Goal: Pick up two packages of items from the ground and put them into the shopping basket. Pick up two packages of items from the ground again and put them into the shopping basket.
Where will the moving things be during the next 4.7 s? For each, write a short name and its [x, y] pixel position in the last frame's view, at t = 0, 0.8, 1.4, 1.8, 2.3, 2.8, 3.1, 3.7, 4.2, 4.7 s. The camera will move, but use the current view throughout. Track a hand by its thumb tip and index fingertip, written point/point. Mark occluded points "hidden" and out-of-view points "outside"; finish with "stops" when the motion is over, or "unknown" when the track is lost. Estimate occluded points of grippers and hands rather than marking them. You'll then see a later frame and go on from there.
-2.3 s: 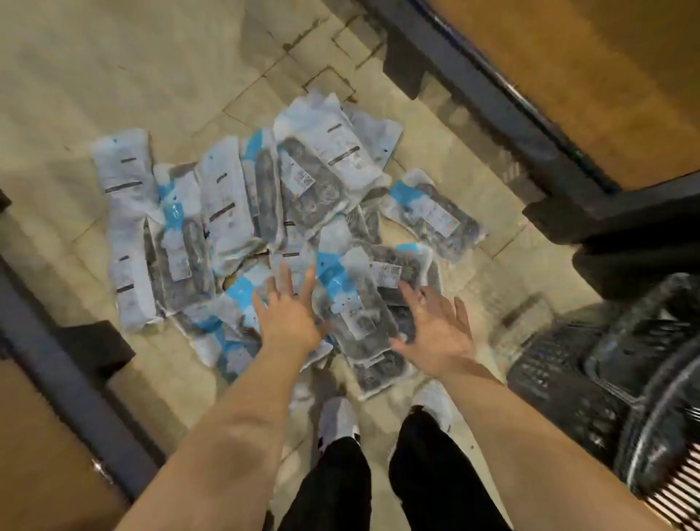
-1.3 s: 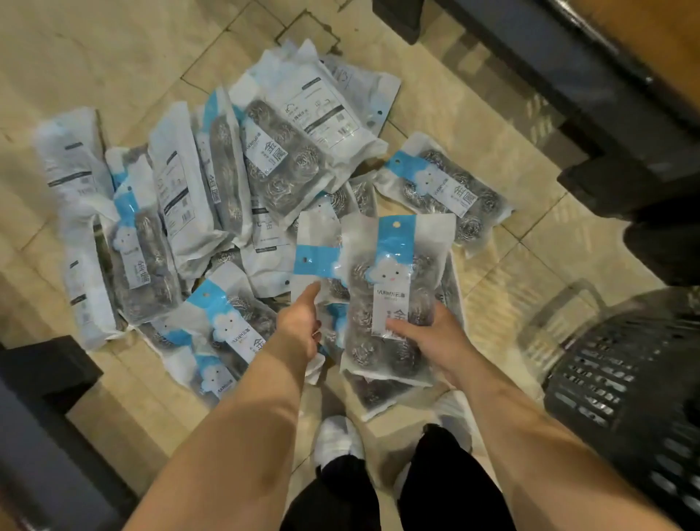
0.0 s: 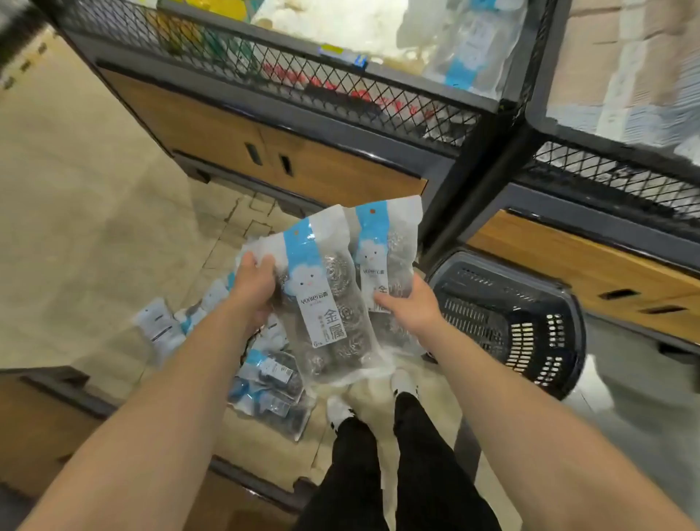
blue-white pack of steel scourers: [385, 274] [643, 362] [569, 354] [512, 347] [485, 342] [476, 343] [492, 334] stops
blue-white pack of steel scourers: [319, 298] [530, 335] [498, 318] [474, 327] [455, 330] [446, 328] [459, 323] [451, 324] stops
left hand: [272, 258]/[274, 255] [568, 332]/[535, 325] [526, 299]/[504, 303] [494, 323]/[485, 314] [468, 320]/[456, 317] [455, 323]/[439, 312] [465, 315]/[450, 306] [464, 307]/[430, 288] [295, 348]/[259, 332] [275, 333]/[255, 319]
right hand: [374, 292]/[386, 274] [689, 386]/[699, 378] [606, 352]/[614, 352] [535, 347]/[544, 343] [500, 342]/[506, 336] [491, 345]/[501, 338] [506, 331]/[512, 319] [622, 305]/[613, 276] [456, 321]/[448, 293] [356, 308]/[356, 289]

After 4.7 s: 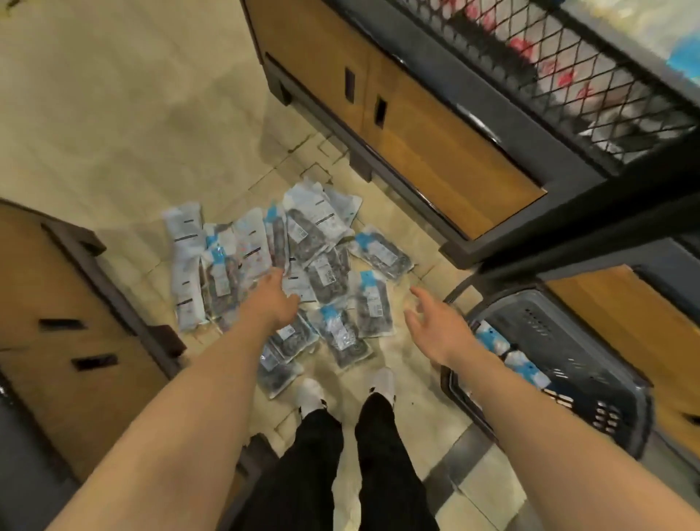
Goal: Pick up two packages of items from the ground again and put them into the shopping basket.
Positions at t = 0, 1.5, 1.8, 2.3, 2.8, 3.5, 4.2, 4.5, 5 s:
blue-white pack of steel scourers: [341, 334] [342, 323] [304, 315] [221, 251] [383, 300] [698, 513] [610, 430] [536, 387] [489, 369]
blue-white pack of steel scourers: [373, 303] [374, 316] [365, 293] [428, 257] [636, 419] outside outside [582, 446] [527, 405]
left hand: [297, 293]/[281, 267] [346, 334]/[335, 312] [309, 320]/[302, 299] [255, 265]/[220, 218] [403, 322]/[394, 241] outside [616, 451]/[611, 409] [537, 399]/[532, 373] [492, 373]/[484, 358]
right hand: [405, 308]/[411, 284] [370, 320]/[390, 308] [365, 302]/[387, 280] [430, 276]/[483, 221] [645, 456]/outside outside outside [595, 459]/[614, 448] [534, 417]/[554, 410]

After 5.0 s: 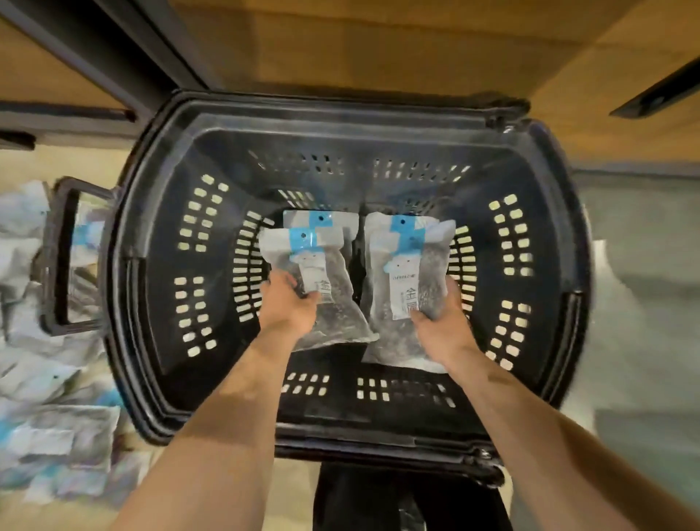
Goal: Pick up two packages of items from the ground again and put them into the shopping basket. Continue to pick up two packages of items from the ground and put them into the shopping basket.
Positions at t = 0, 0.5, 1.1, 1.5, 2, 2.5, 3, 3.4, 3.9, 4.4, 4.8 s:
blue-white pack of steel scourers: [314, 287] [321, 275] [309, 287] stops
blue-white pack of steel scourers: [407, 291] [395, 278] [389, 288] stops
left hand: [319, 292]/[296, 279] [313, 297]/[305, 274] outside unknown
right hand: [414, 310]/[442, 270] [405, 305]/[432, 269] [446, 303]/[465, 84] unknown

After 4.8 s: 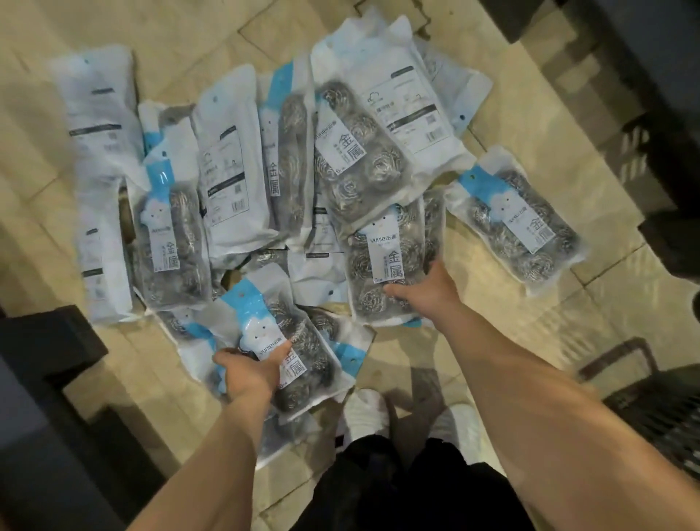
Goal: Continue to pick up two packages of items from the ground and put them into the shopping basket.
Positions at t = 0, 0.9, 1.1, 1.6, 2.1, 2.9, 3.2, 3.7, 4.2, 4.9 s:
blue-white pack of steel scourers: [278, 344] hidden hidden hidden hidden hidden hidden outside outside outside
blue-white pack of steel scourers: [384, 254] hidden hidden hidden hidden hidden hidden outside outside outside

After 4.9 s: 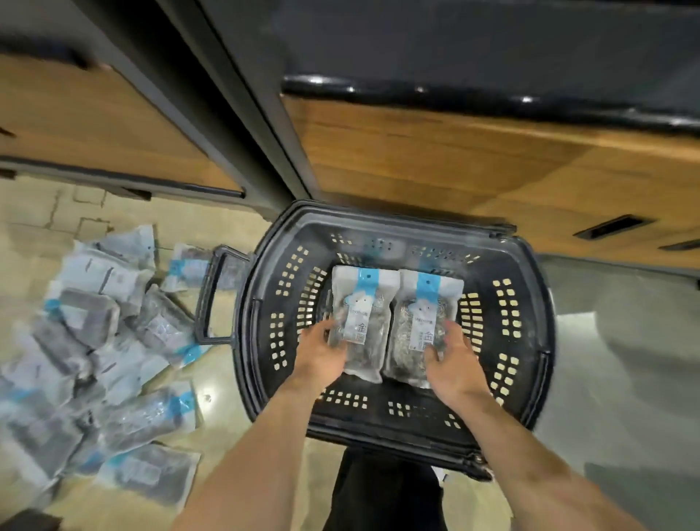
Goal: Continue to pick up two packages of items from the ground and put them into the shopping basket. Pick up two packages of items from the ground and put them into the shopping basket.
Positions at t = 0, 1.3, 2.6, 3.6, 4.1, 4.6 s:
white scourer pack with printed back: [42, 367] [42, 367] [42, 367] [38, 368] outside outside
blue-white pack of steel scourers: [60, 342] [60, 342] [60, 342] [63, 336] outside outside

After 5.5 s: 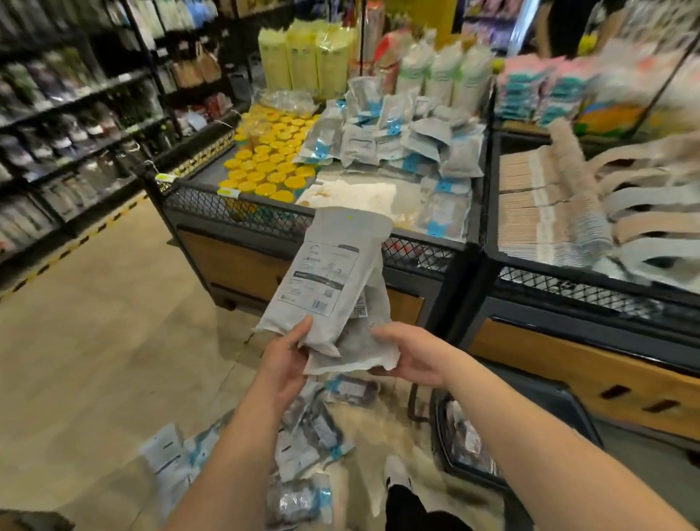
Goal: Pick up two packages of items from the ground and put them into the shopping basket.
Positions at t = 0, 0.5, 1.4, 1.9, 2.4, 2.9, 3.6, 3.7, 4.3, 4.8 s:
white scourer pack with printed back: [326, 276] [438, 293] [488, 399] [473, 430] [475, 431] [476, 436] [476, 436] [476, 436] [476, 436] hidden
blue-white pack of steel scourers: [361, 323] [512, 340] [571, 446] [521, 456] [511, 457] [523, 444] [521, 452] [521, 452] [521, 452] hidden
left hand: [315, 319]/[320, 306] [439, 329]/[436, 319] [515, 412]/[499, 411] [487, 438]/[479, 434] [485, 444]/[481, 444] [488, 428]/[487, 430] [397, 432]/[401, 430] [365, 460]/[367, 458] outside outside
right hand: [366, 338]/[360, 332] [531, 356]/[535, 358] [604, 433]/[602, 445] [534, 450]/[539, 451] [528, 455]/[533, 457] [547, 436]/[549, 424] [539, 380]/[519, 350] [523, 389]/[502, 362] [340, 419]/[334, 403] [315, 486]/[314, 476]

